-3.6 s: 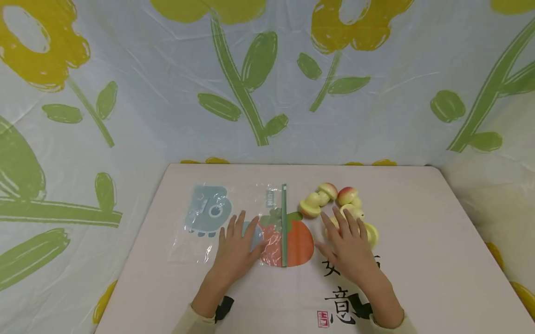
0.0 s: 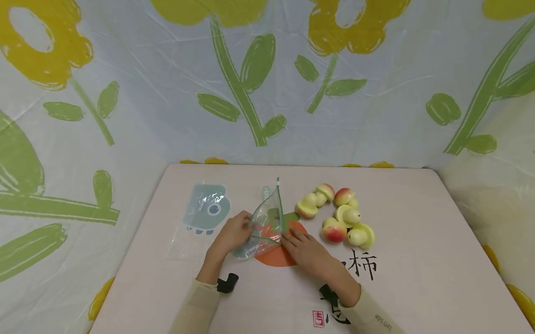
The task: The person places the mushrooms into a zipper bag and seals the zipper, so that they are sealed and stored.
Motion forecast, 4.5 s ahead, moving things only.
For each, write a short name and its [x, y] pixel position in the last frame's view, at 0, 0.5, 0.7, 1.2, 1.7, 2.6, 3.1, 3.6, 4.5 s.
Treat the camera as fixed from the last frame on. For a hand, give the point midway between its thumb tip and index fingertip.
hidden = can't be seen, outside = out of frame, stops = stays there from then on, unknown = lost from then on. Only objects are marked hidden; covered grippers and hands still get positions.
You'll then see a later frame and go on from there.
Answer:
left hand: [254, 224] [255, 219] [255, 222] [247, 219] [245, 217] [248, 220] [251, 221] stops
right hand: [289, 246] [289, 247] [290, 247] [288, 246] [288, 247] [289, 247] [287, 243] [289, 235] [356, 218]

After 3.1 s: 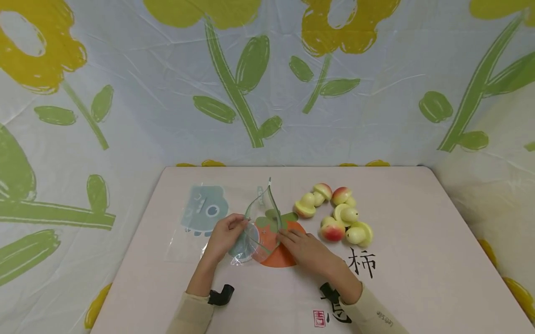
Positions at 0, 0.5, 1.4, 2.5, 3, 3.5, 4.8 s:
yellow toy mushroom with reddish cap: [359, 235] [359, 235] [359, 235] [359, 235] [360, 235] [357, 237] [306, 222]
right hand: [286, 244] [288, 235] [354, 216] [367, 230] [364, 233] [364, 234] [314, 217]

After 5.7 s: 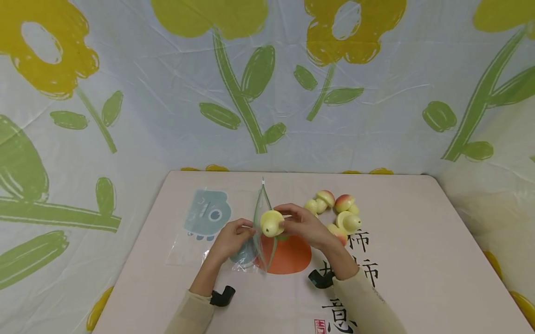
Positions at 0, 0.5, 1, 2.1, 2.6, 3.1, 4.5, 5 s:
right hand: [278, 218] [281, 217] [282, 217] [278, 220] [291, 219] [310, 219] [360, 215] [354, 220]

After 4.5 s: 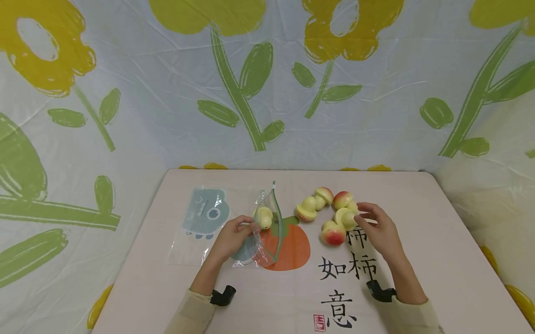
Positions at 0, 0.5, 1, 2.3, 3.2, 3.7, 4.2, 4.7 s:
yellow toy mushroom with reddish cap: [346, 219] [346, 218] [347, 219] [343, 212] [290, 217] [278, 217] [270, 218] [269, 217]
right hand: [359, 211] [353, 216] [353, 216] [353, 211] [298, 215] [286, 217] [276, 217] [276, 218]

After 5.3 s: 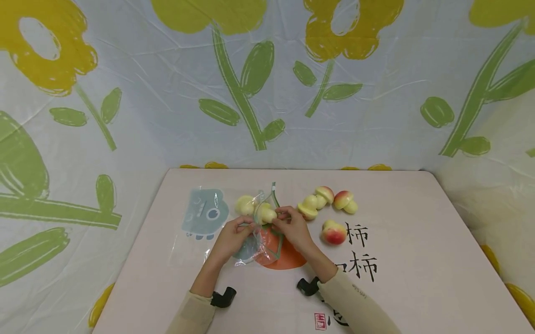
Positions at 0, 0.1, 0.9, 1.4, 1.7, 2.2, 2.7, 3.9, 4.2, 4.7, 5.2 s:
yellow toy mushroom with reddish cap: [267, 213] [265, 213] [259, 211] stops
yellow toy mushroom with reddish cap: [334, 232] [334, 232] [334, 232] [334, 232] [334, 232] [334, 232] [334, 232] [332, 231] [328, 227] [315, 222] [289, 220]
right hand: [275, 217] [275, 215] [272, 216] [282, 214] [295, 212] [329, 212] [340, 222] [335, 229] [333, 226] [318, 222] [292, 220]

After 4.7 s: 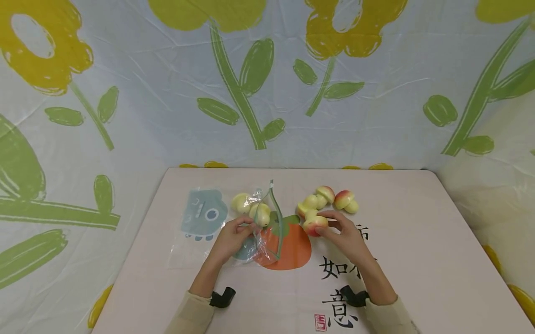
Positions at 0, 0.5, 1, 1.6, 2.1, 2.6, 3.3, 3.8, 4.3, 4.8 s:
yellow toy mushroom with reddish cap: [315, 224] [289, 221] [282, 221] [273, 220] [271, 218] [264, 216] [255, 212] stops
right hand: [319, 223] [292, 221] [283, 220] [273, 219] [279, 218] [277, 217] [274, 221] [279, 219] [295, 219] [324, 212]

